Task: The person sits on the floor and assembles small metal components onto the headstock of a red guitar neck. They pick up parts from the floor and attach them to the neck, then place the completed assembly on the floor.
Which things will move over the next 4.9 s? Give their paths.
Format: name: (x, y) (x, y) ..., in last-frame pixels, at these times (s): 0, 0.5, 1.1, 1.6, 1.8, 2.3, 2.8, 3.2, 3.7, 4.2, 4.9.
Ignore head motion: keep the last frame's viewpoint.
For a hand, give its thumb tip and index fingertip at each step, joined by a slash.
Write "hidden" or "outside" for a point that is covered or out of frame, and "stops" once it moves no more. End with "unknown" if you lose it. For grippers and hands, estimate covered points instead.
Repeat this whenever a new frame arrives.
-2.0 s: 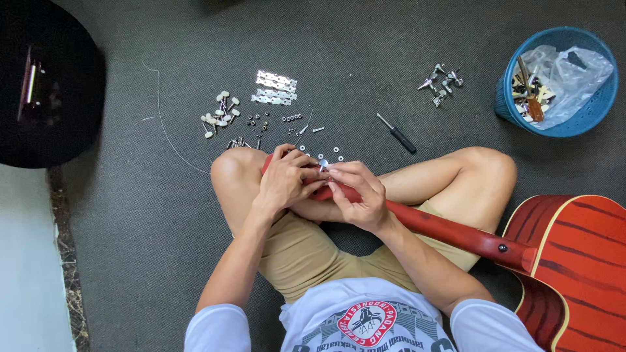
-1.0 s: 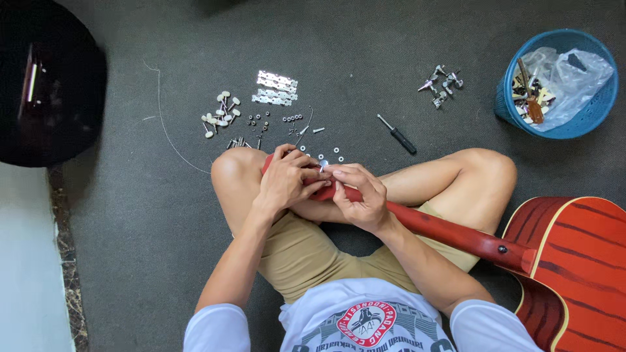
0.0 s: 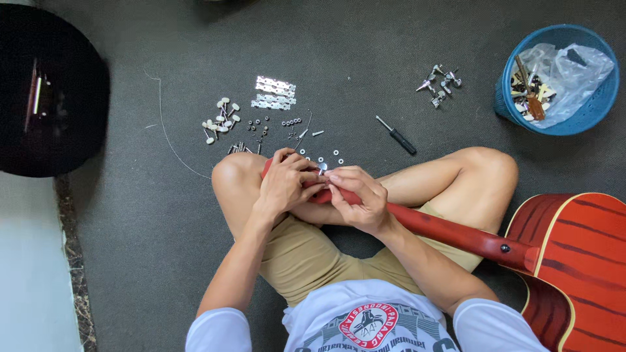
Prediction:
red acoustic guitar: (543, 260) (540, 260) (542, 260) (540, 259) (541, 260) (540, 260) (541, 260) (540, 260) (540, 261) (538, 262) (540, 276)
right hand: (326, 184)/(327, 179) (328, 181)/(331, 176) (328, 184)/(327, 175) (327, 183)/(328, 176) (330, 184)/(329, 177) (331, 181)/(334, 177) (329, 182)/(330, 176) (331, 182)/(334, 177) (330, 184)/(326, 177) (329, 187)/(328, 184) (331, 198)/(329, 194)

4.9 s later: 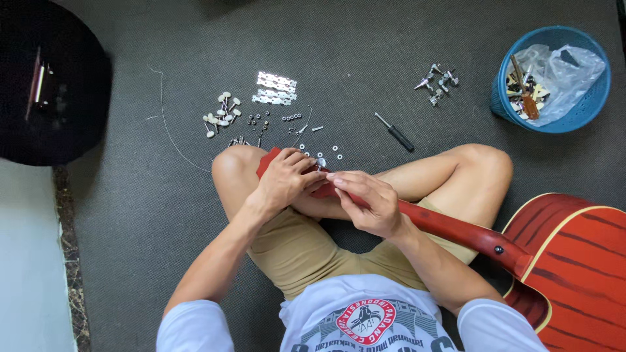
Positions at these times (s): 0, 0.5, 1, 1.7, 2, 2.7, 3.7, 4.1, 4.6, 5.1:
red acoustic guitar: (535, 265) (533, 269) (530, 266) (543, 270) (548, 269) (550, 271) (560, 275) (565, 278) (582, 277) (582, 277)
chrome tuning peg: (321, 165) (320, 167) (320, 167) (331, 166) (333, 168) (331, 178) (340, 176) (346, 173) (379, 170) (398, 160)
left hand: (326, 179)/(322, 176) (324, 183)/(322, 178) (324, 181)/(322, 177) (334, 178)/(331, 178) (332, 184)/(330, 182) (341, 167)/(333, 163) (351, 160)/(344, 164) (355, 158)/(347, 162) (386, 165)/(383, 165) (407, 154)/(409, 152)
right hand: (332, 188)/(330, 183) (348, 180)/(339, 171) (331, 192)/(333, 176) (337, 187)/(337, 180) (337, 186)/(337, 182) (333, 182)/(338, 182) (341, 180)/(343, 182) (345, 183)/(349, 175) (371, 170)/(373, 165) (389, 166)/(394, 166)

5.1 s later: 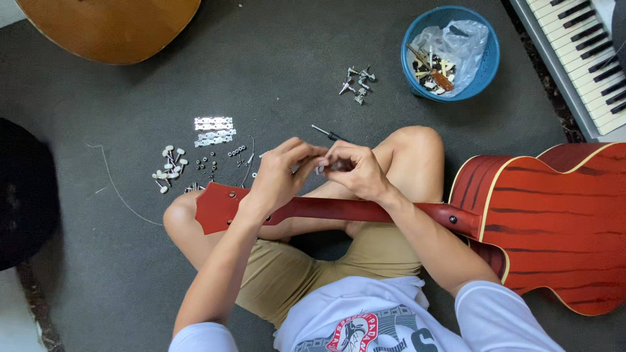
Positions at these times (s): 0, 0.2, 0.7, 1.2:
chrome tuning peg: (323, 165) (328, 146) (348, 97) (342, 97)
left hand: (324, 159)/(325, 156) (323, 144)/(317, 119) (304, 175)/(299, 163) (299, 182)/(296, 171)
right hand: (321, 172)/(325, 171) (331, 152)/(332, 151) (352, 102)/(352, 101) (355, 101)/(353, 85)

